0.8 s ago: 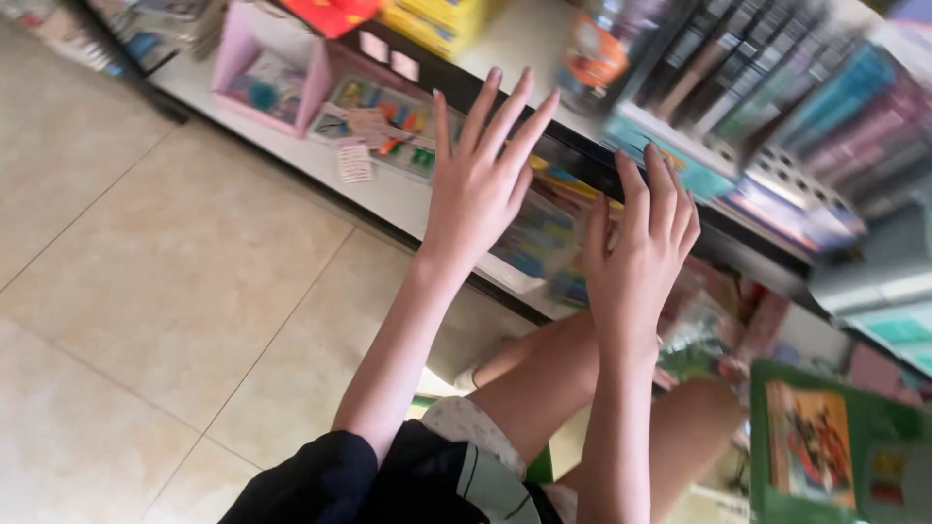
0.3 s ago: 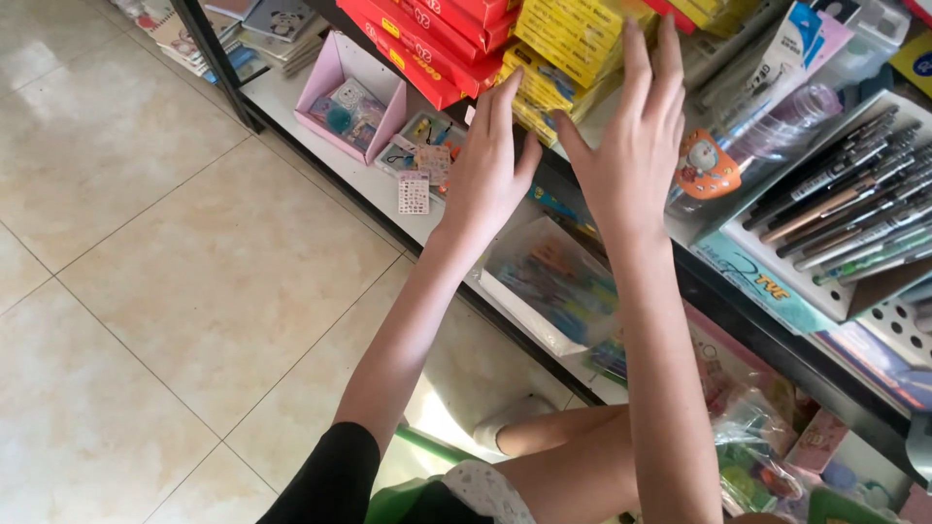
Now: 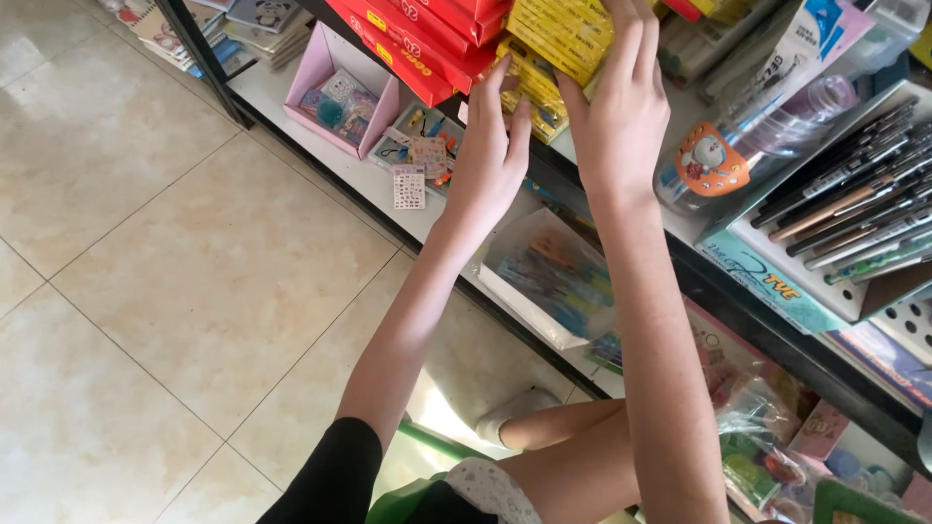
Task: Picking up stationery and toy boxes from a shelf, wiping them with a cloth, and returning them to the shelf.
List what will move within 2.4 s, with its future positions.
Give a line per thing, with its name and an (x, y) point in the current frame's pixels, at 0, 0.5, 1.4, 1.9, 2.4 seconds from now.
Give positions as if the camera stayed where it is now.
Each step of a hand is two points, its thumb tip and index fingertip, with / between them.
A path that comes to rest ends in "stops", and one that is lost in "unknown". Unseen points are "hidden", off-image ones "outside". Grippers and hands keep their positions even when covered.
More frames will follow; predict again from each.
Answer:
wrapped pack of yellow boxes: (571, 29) (569, 50) (505, 72) (508, 84) (511, 78)
yellow illustrated box: (536, 96) hidden hidden (563, 122) (574, 125)
left hand: (529, 103)/(506, 54) (490, 77)/(517, 70) (462, 120)/(457, 91) (457, 108)/(448, 85) (461, 110)/(455, 85)
right hand: (562, 79)/(613, 12) (554, 154)/(553, 140) (567, 131)/(609, 95) (508, 143)/(598, 83) (539, 157)/(612, 97)

